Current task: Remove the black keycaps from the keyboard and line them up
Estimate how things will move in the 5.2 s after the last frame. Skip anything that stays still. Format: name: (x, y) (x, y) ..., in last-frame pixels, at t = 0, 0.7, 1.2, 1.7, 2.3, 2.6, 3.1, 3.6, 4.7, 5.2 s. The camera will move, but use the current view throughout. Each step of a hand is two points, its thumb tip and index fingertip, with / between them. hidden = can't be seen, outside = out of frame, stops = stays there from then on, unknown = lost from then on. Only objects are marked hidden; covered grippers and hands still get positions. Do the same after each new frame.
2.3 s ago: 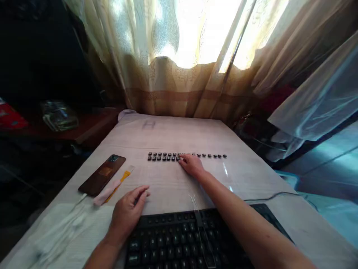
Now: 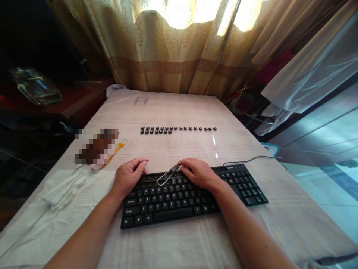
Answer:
wire keycap puller with black handle: (174, 170) (165, 165) (170, 153) (172, 162) (168, 165) (165, 170) (168, 175) (172, 172) (179, 162) (177, 166)
black keycap: hidden hidden hidden hidden hidden hidden hidden (164, 185) (166, 174) (162, 175)
left hand: (146, 162)/(148, 162) (139, 152)/(141, 153) (138, 156)/(140, 158) (137, 155)/(138, 156) (137, 156)/(139, 157) (137, 156)/(139, 157) (138, 156)/(139, 157) (137, 156)/(140, 157) (146, 162)/(146, 159) (163, 178)/(163, 175)
right hand: (182, 168)/(177, 167) (176, 162)/(173, 163) (176, 159)/(172, 158) (169, 171)/(169, 168) (165, 174)/(168, 174) (165, 176)/(168, 179) (164, 181)/(159, 180) (164, 180)/(163, 183) (168, 167)/(169, 171) (166, 170)/(164, 174)

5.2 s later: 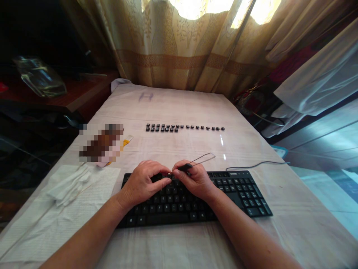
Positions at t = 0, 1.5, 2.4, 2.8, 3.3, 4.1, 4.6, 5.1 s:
wire keycap puller with black handle: (185, 167) (184, 176) (181, 178) stops
black keycap: (169, 176) (162, 168) (181, 142) (182, 132) stops
left hand: (171, 179)/(170, 175) (161, 170)/(161, 166) (147, 159)/(148, 153) (140, 155)/(141, 152) stops
right hand: (174, 171)/(173, 174) (186, 169)/(178, 168) (183, 145)/(180, 141) (184, 134)/(182, 131) (182, 131)/(180, 130) (183, 132)/(182, 130) (187, 149)/(180, 146) (185, 171)/(180, 171)

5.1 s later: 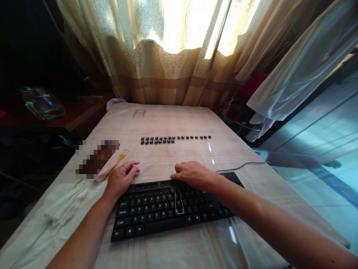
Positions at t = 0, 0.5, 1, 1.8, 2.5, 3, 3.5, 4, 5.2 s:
wire keycap puller with black handle: (176, 185) (173, 176) (195, 173) (180, 172) (175, 179) (181, 178) (188, 169) (189, 169) (184, 185)
black keycap: hidden hidden hidden hidden hidden hidden (176, 183) (176, 181) (164, 176)
left hand: (137, 166)/(138, 164) (136, 167)/(138, 164) (137, 166)/(139, 164) (137, 167)/(139, 164) (137, 167)/(139, 163) (138, 167)/(139, 164) (138, 166)/(139, 164) (157, 176)/(156, 171) (165, 179)/(165, 174)
right hand: (179, 178)/(175, 179) (178, 174)/(175, 175) (183, 177)/(187, 177) (173, 182)/(171, 182) (171, 187)/(170, 188) (173, 185)/(173, 187) (177, 176)/(178, 182) (178, 174)/(179, 180) (184, 181)/(173, 178)

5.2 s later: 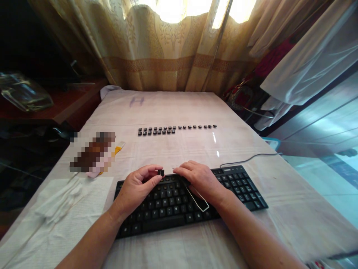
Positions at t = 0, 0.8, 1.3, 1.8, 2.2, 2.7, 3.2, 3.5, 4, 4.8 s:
black keycap: (161, 173) (166, 178) (167, 179) (180, 138) (179, 136) (181, 136) (180, 136) (179, 137) (179, 132) (177, 132)
left hand: (162, 177)/(163, 170) (165, 182)/(168, 175) (164, 183)/(169, 176) (131, 161)/(133, 155) stops
right hand: (184, 177)/(173, 173) (170, 182)/(165, 175) (172, 182)/(166, 179) (183, 139)/(181, 138) (182, 138)/(179, 136) (182, 138)/(180, 136) (182, 140)/(179, 137) (179, 136)/(179, 139) (179, 134)/(178, 134) (177, 133)/(178, 134)

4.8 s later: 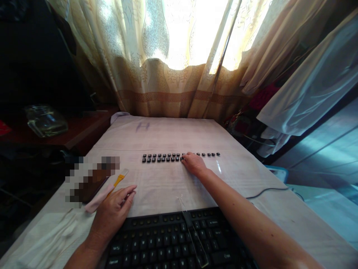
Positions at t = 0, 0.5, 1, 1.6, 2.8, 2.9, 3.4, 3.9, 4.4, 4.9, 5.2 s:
wire keycap puller with black handle: (187, 219) (187, 219) (187, 219) (187, 219) (201, 191) (200, 192) (190, 203) (186, 210) (193, 211) (195, 211) (199, 208)
right hand: (182, 160)/(182, 161) (185, 161)/(183, 160) (184, 160)/(182, 158) (186, 162)/(182, 159) (194, 198)/(189, 197) (192, 205)/(189, 200) (186, 218)/(186, 213) (184, 222)/(178, 219) (184, 219)/(183, 221) (184, 217)/(186, 221) (186, 215)/(187, 214)

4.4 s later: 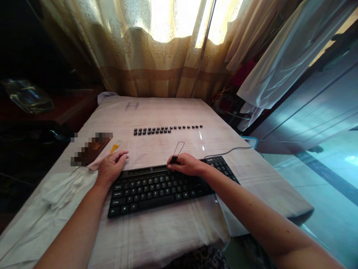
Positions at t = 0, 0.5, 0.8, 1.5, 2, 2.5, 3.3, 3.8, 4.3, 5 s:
wire keycap puller with black handle: (174, 160) (175, 159) (177, 154) (184, 154) (189, 170) (192, 167) stops
black keycap: hidden (169, 169) (169, 167) (170, 162) (163, 164) (163, 163) (175, 133) (172, 130) stops
left hand: (125, 155)/(127, 153) (126, 155)/(127, 152) (126, 155)/(127, 153) (170, 164)/(170, 166) (163, 165)/(163, 164) (163, 165)/(164, 167) (146, 157)/(147, 157) (140, 154)/(142, 155) stops
right hand: (168, 167)/(167, 169) (167, 165)/(169, 168) (168, 161)/(170, 163) (174, 157)/(173, 162) (187, 169)/(179, 163) (189, 162)/(183, 161) (177, 135)/(175, 133) (173, 131)/(173, 131) (174, 132)/(172, 131) (178, 134)/(176, 132)

